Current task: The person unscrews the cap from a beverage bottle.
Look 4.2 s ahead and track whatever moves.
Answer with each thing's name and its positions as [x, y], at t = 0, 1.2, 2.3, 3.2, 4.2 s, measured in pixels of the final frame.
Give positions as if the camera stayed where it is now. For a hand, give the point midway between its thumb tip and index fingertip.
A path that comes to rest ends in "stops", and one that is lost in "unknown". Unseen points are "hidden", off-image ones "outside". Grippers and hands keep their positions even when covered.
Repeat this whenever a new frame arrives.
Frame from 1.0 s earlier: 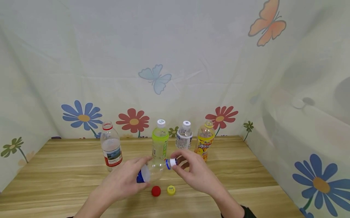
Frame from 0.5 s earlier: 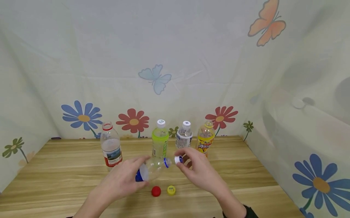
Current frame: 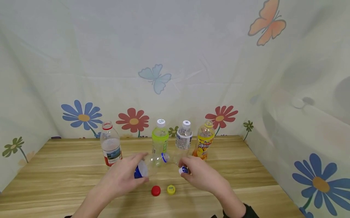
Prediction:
clear Pepsi bottle with blue label: [140, 170] [140, 170] [139, 166] [135, 156] [133, 150]
white bottle cap with blue top: [183, 171] [183, 185] [183, 187] [184, 186] [185, 190]
left hand: [153, 164] [152, 163] [151, 159] [143, 149] [140, 142]
right hand: [182, 170] [186, 185] [186, 187] [183, 185] [183, 182]

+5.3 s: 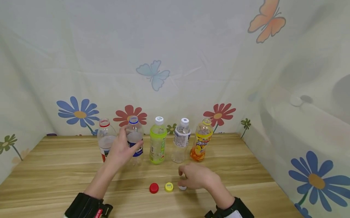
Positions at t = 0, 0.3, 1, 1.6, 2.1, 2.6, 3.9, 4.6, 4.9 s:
clear water bottle with white label: [181, 141] [181, 141] [181, 141] [181, 141] [181, 141] [181, 141] [182, 144] [181, 149] [179, 152]
small white water bottle cap: [184, 122] [184, 122] [184, 122] [184, 122] [184, 122] [184, 122] [188, 128] [191, 131] [191, 132]
left hand: [140, 133] [141, 132] [138, 131] [139, 135] [142, 140] [149, 145] [154, 153] [154, 154] [157, 155]
right hand: [181, 179] [181, 179] [182, 174] [182, 160] [185, 144] [187, 131] [187, 127] [189, 131] [189, 132]

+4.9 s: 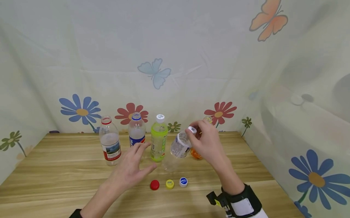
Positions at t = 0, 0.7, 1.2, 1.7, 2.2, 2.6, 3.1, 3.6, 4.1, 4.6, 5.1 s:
clear water bottle with white label: [179, 150] [171, 157] [164, 161] [163, 162] [160, 161] [160, 161] [160, 162] [160, 163] stops
small white water bottle cap: [192, 130] [187, 139] [183, 143] [182, 145] [181, 146] [182, 147] [181, 147] stops
left hand: [158, 153] [163, 157] [167, 160] [167, 160] [162, 160] [160, 160] [160, 161] [161, 163] [162, 164] stops
right hand: [190, 130] [184, 138] [181, 142] [181, 143] [180, 144] [180, 147] [179, 148] stops

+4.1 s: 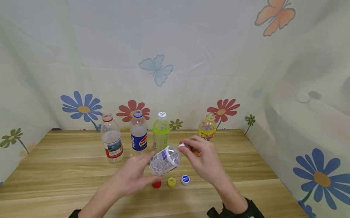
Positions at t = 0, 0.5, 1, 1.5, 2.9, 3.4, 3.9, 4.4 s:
right hand: [181, 146] [181, 146] [180, 146] [179, 146] [180, 147] [186, 149] stops

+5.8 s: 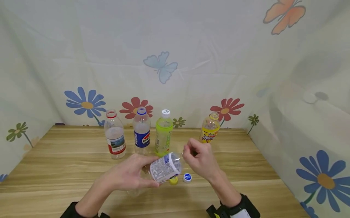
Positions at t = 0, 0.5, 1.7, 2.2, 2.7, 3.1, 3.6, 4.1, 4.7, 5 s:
clear water bottle with white label: [163, 170] [162, 165] [159, 159] [158, 161] [157, 161] [158, 160] [157, 158] stops
left hand: [165, 170] [165, 167] [161, 161] [161, 163] [160, 161] [159, 160] [157, 158] stops
right hand: [188, 151] [185, 147] [182, 146] [182, 148] [183, 149] [183, 147] [182, 146] stops

